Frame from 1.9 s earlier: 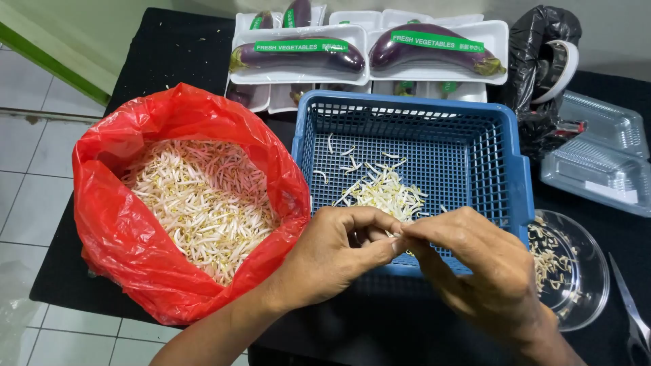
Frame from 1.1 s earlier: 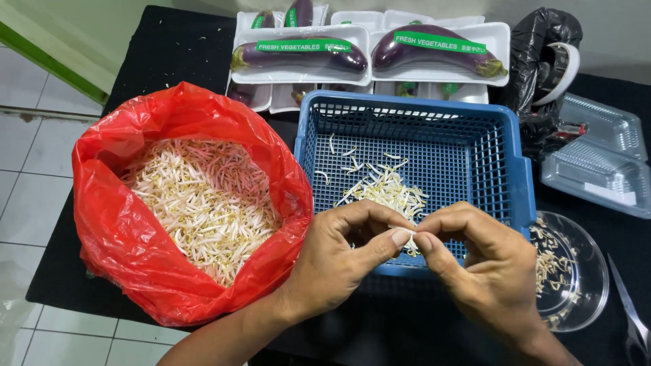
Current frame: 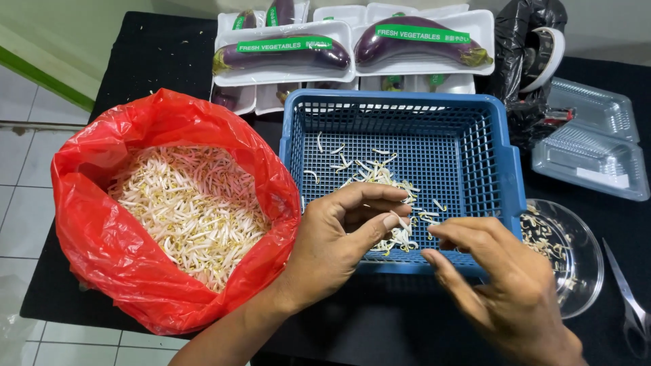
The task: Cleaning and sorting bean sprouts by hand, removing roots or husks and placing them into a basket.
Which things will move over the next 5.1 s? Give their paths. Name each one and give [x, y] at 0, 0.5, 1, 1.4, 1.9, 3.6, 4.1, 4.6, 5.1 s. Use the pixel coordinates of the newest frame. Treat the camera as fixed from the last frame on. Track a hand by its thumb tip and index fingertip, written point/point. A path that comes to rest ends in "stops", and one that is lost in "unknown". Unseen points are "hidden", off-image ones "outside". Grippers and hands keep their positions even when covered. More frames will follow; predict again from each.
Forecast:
white bean sprout: hidden [405, 228] [412, 246] hidden hidden hidden hidden hidden hidden
left hand: [400, 219]/[407, 195] [409, 236]/[409, 210] [415, 246]/[420, 220] [240, 208]/[260, 179] [213, 199]/[217, 197] [226, 213]/[231, 211] [234, 204]/[232, 207] [224, 210]/[229, 211] [221, 199]/[223, 190]
right hand: [427, 258]/[437, 230] [412, 236]/[416, 225] [436, 255]/[432, 252] [547, 246]/[547, 230] [536, 229]/[535, 218] unknown

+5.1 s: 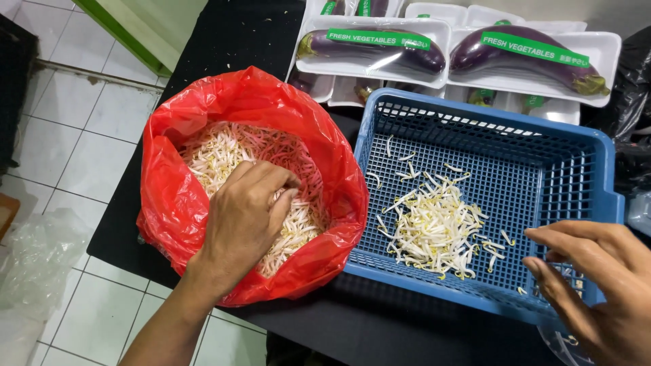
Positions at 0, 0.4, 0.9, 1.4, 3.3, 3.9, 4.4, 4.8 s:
left hand: [286, 192]/[290, 183] [287, 203]/[292, 199] [297, 201]/[297, 206] [281, 199]/[294, 203] [314, 201]/[331, 171] [252, 189]/[246, 183] [273, 171]/[258, 178] [371, 234]/[374, 234]
right hand: [534, 268]/[533, 227] [522, 268]/[520, 228] [518, 269]/[517, 227] [507, 268]/[509, 231] unknown

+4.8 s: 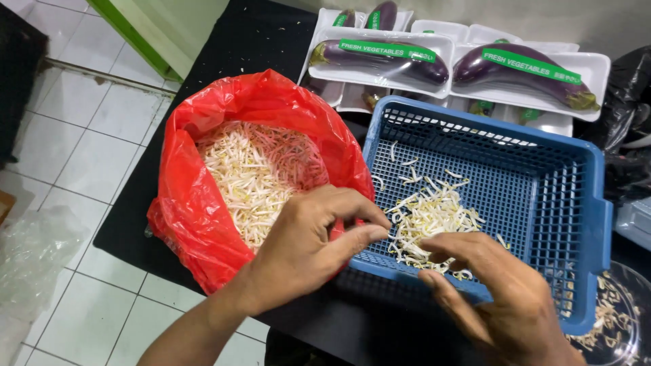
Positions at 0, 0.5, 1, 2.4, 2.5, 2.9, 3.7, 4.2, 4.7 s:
left hand: [379, 228]/[382, 228] [443, 262]/[444, 247] [460, 241]/[447, 243] [269, 179]/[274, 180] [268, 182]/[273, 182] [272, 182]/[277, 183] [385, 198]/[395, 179] [447, 211]/[453, 204] [342, 181]/[354, 176]
right hand: [426, 281]/[433, 243] [428, 266]/[474, 212] [455, 257]/[462, 247] [630, 302]/outside [630, 302]/outside unknown

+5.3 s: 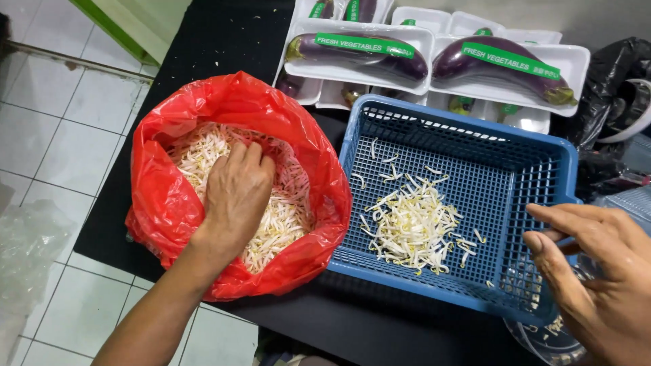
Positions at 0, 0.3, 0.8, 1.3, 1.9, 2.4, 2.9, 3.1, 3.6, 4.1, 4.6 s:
white bean sprout: hidden hidden [371, 244] [440, 238] hidden hidden hidden hidden hidden hidden hidden
small bunch of bean sprouts: hidden hidden hidden hidden hidden hidden [270, 162] [270, 189] [268, 189] [544, 216] [580, 223]
left hand: [253, 171]/[258, 174] [260, 159]/[259, 161] [361, 247]/[373, 242] [357, 222]/[379, 220] [247, 150]/[251, 146] [247, 137]/[249, 143] [270, 173]/[269, 167] [267, 183]/[287, 171] [269, 184]/[291, 165] [548, 236]/[581, 180] [600, 233]/[622, 191]
right hand: [529, 236]/[533, 205] [526, 244]/[532, 207] [426, 273]/[428, 241] [447, 248]/[446, 244] [497, 227]/[498, 196] [484, 237]/[485, 205] [476, 240]/[476, 209] [470, 241]/[470, 209] [460, 247]/[458, 211] [596, 255]/[587, 226] [592, 226]/[578, 229]

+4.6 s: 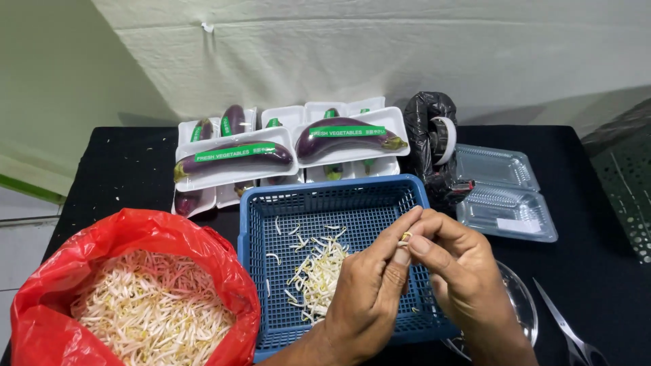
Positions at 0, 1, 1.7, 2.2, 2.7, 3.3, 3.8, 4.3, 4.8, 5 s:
small bunch of bean sprouts: [404, 241] [377, 247] [371, 258] [348, 252] [371, 256] [376, 253] [389, 264] hidden hidden hidden
left hand: [406, 247]/[418, 209] [392, 247]/[390, 248] [390, 256]/[393, 256] [350, 258]/[364, 225] [363, 254]/[380, 241] [388, 253]/[381, 256] [388, 264]/[384, 270] [393, 262]/[382, 270] [394, 266]/[381, 273] [381, 262]/[365, 258]
right hand: [416, 240]/[411, 245] [408, 250]/[414, 241] [400, 265]/[403, 258] [479, 264]/[478, 275] [413, 287]/[416, 265] [392, 253]/[397, 253] [398, 262]/[399, 267] [393, 263]/[399, 265] [404, 261]/[405, 268] [463, 253]/[462, 264]

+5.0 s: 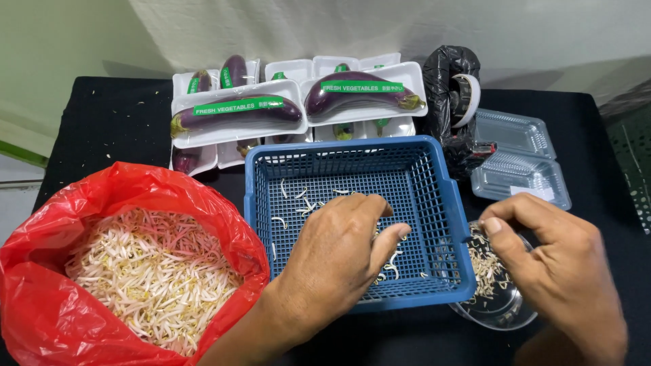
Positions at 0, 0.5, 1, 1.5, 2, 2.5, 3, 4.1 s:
small bunch of bean sprouts: hidden [401, 232] [405, 225] [402, 224] [401, 222] [400, 221] [399, 219] [408, 223]
left hand: [403, 229]/[384, 225] [397, 233]/[435, 195] [387, 229]/[420, 179] [386, 227]/[416, 172] [408, 223]/[422, 185] [379, 235]/[404, 195] [408, 225]/[434, 162] [425, 230]/[418, 234]
right hand: [489, 222]/[485, 234] [472, 248]/[470, 233] [422, 223]/[423, 213] [417, 226]/[412, 219] [417, 223]/[415, 223] [516, 235]/[510, 234] [502, 251]/[499, 245] [448, 226]/[444, 232]

